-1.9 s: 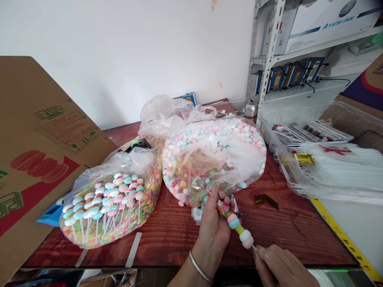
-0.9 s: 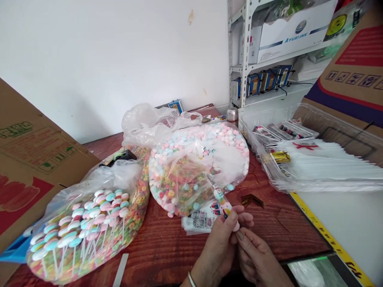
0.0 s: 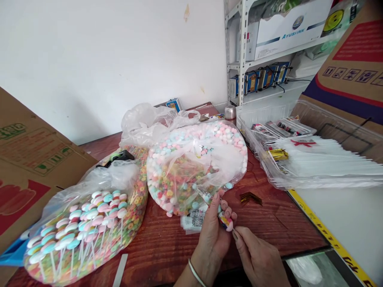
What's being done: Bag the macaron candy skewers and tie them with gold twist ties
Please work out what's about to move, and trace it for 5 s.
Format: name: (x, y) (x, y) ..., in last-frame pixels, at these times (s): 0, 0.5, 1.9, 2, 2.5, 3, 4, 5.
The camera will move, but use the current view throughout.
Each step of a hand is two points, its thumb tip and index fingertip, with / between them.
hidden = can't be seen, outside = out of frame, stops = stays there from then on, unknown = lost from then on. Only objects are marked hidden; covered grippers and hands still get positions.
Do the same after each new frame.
macaron candy skewer: (220, 213) (214, 212) (225, 198) (225, 198) (215, 200) (221, 199) (216, 204) (239, 201)
printed clear candy bag: (214, 206) (210, 208) (223, 196) (223, 196) (214, 198) (220, 198) (215, 202) (242, 200)
left hand: (217, 194)/(221, 191) (208, 193)/(214, 190) (231, 211)/(230, 215) (235, 215)/(234, 220) (235, 213)/(238, 214) (236, 213)/(238, 216) (235, 222)/(233, 220) (223, 210)/(231, 209)
right hand: (238, 239)/(232, 236) (237, 236)/(237, 255) (239, 223)/(232, 224) (241, 222)/(234, 225) (239, 220)/(233, 218) (240, 213)/(238, 221) (238, 218)/(237, 228) (252, 219)/(248, 222)

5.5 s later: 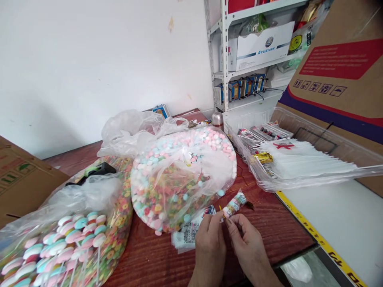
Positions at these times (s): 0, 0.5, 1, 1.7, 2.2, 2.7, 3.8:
macaron candy skewer: (232, 207) (224, 200) (226, 203) (225, 233) outside hidden hidden
printed clear candy bag: (234, 205) (225, 197) (227, 200) (225, 229) outside hidden hidden
gold twist tie: (221, 211) (223, 215) (221, 217) (227, 256) hidden hidden hidden
left hand: (218, 222)/(224, 215) (224, 216)/(226, 219) (220, 221)/(227, 216) (222, 240)/(233, 225) outside unknown
right hand: (229, 220)/(227, 228) (228, 216)/(227, 215) (227, 222)/(223, 223) (231, 246)/(236, 255) (201, 245)/(198, 246) (206, 232)/(201, 233) (204, 234)/(205, 241)

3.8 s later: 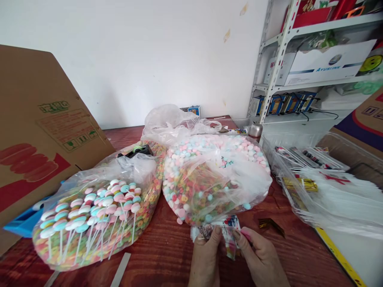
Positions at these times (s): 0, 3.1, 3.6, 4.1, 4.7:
macaron candy skewer: hidden hidden (217, 246) (218, 240) (221, 214)
printed clear candy bag: (220, 231) (173, 230) (207, 232) (214, 234) (220, 212)
left hand: (219, 226)/(219, 234) (173, 212)/(175, 217) (204, 207)/(202, 212) (217, 215)/(219, 220) (234, 232)/(241, 227)

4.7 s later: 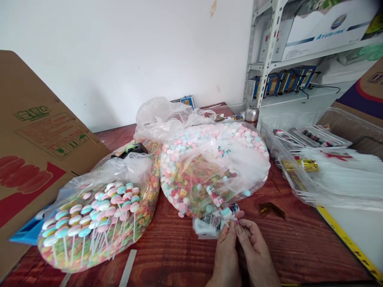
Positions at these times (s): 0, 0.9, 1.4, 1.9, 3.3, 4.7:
macaron candy skewer: (220, 205) (222, 209) (224, 209) (224, 201) (234, 200) (243, 201)
printed clear candy bag: (219, 203) (220, 206) (223, 206) (226, 200) (236, 198) (244, 200)
gold twist tie: hidden hidden hidden hidden (258, 217) (234, 212)
left hand: (234, 221)/(241, 215) (236, 224)/(238, 220) (234, 227)/(236, 231) (217, 210)/(220, 205) (217, 211)/(223, 203) (228, 216)/(234, 207)
right hand: (239, 226)/(237, 222) (240, 231)/(237, 233) (250, 216)/(249, 228) (284, 188)/(275, 190) (260, 222)/(260, 228) (240, 220)/(238, 218)

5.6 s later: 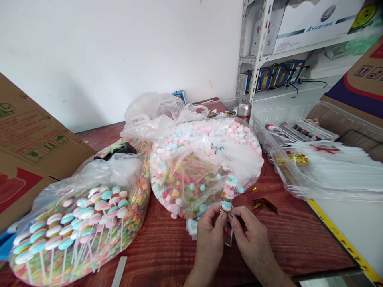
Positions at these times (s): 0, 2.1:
right hand: (232, 217)/(228, 220) (178, 233)/(171, 232)

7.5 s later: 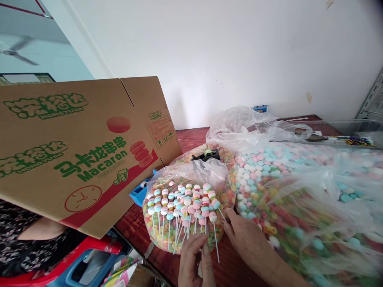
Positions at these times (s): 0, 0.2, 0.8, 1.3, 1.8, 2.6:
left hand: (206, 248)/(207, 240) (198, 242)/(198, 234) outside outside outside outside
right hand: (227, 221)/(225, 222) (224, 220)/(220, 222) outside outside outside outside

